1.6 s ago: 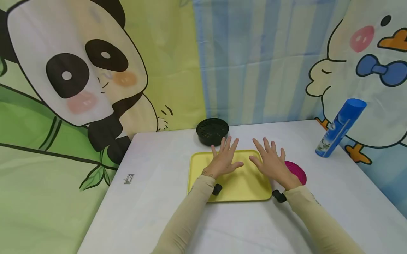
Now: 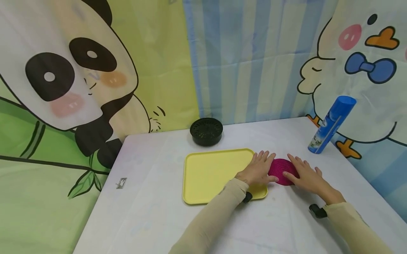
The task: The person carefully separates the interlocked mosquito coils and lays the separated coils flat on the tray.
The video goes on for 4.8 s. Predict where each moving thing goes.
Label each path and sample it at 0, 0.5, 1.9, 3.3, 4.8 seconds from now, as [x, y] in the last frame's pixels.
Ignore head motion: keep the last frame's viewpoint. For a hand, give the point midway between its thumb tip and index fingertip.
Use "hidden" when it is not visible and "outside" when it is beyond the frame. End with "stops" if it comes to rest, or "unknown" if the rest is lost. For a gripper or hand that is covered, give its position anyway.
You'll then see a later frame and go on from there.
magenta spiral mosquito coil: [283, 171] [285, 171] [288, 170] [289, 168] [284, 152]
magenta spiral mosquito coil: [283, 171] [285, 171] [288, 170] [289, 168] [284, 152]
left hand: [276, 167] [284, 175] [283, 174] [284, 170] [270, 149]
right hand: [285, 166] [287, 172] [287, 176] [287, 171] [290, 157]

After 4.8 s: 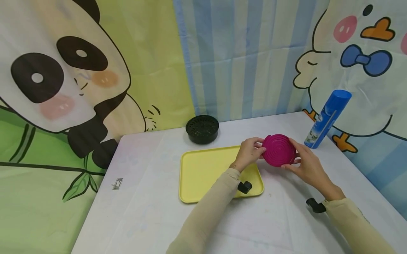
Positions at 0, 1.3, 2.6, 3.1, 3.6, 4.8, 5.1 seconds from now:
magenta spiral mosquito coil: [278, 150] [273, 147] [274, 149] [272, 148] [263, 146] [245, 146] [239, 146]
magenta spiral mosquito coil: [278, 150] [274, 147] [276, 150] [275, 150] [274, 150] [269, 150] [267, 151]
left hand: [265, 146] [257, 144] [260, 149] [258, 147] [250, 146] [233, 147] [227, 147]
right hand: [286, 154] [290, 145] [290, 147] [288, 149] [288, 148] [282, 148] [279, 149]

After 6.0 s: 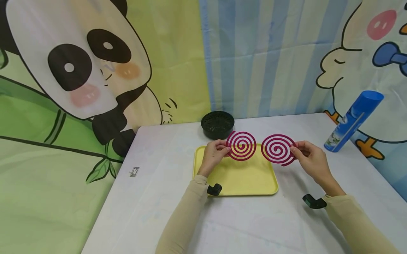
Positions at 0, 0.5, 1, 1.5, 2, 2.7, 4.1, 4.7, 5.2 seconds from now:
magenta spiral mosquito coil: [242, 146] [239, 148] [235, 151] [234, 152] [233, 155] [233, 157] [234, 161] stops
magenta spiral mosquito coil: [278, 150] [276, 150] [273, 150] [271, 150] [270, 151] [270, 152] [271, 154] stops
left hand: [229, 146] [226, 148] [223, 150] [222, 152] [221, 154] [222, 156] [223, 158] stops
right hand: [291, 148] [289, 148] [286, 149] [284, 148] [282, 149] [282, 151] [283, 152] stops

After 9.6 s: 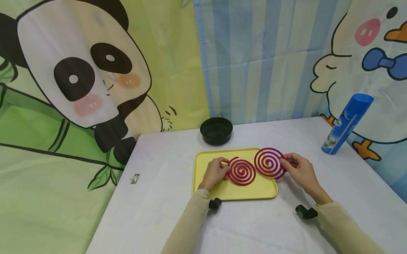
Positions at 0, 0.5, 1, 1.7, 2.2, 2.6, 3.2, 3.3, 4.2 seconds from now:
left hand: [229, 165] [227, 166] [225, 167] [223, 167] [248, 168] [254, 169] [253, 166] [253, 166] [250, 164]

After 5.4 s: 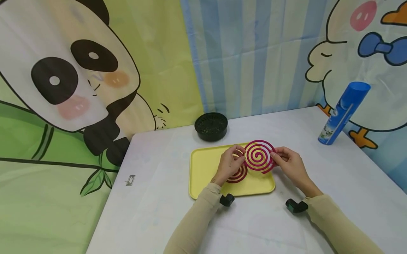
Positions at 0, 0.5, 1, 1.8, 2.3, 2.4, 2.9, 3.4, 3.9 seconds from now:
magenta spiral mosquito coil: [234, 170] [234, 170] [234, 170] [223, 168] [218, 167] [217, 167] [212, 167] stops
magenta spiral mosquito coil: [259, 156] [258, 155] [255, 156] [251, 160] [247, 164] [247, 164] [244, 164] stops
left hand: [244, 155] [243, 156] [241, 160] [233, 160] [229, 159] [228, 159] [226, 157] [236, 161] [235, 161]
right hand: [271, 153] [270, 152] [267, 153] [262, 154] [258, 157] [257, 157] [253, 160] [253, 160] [250, 160]

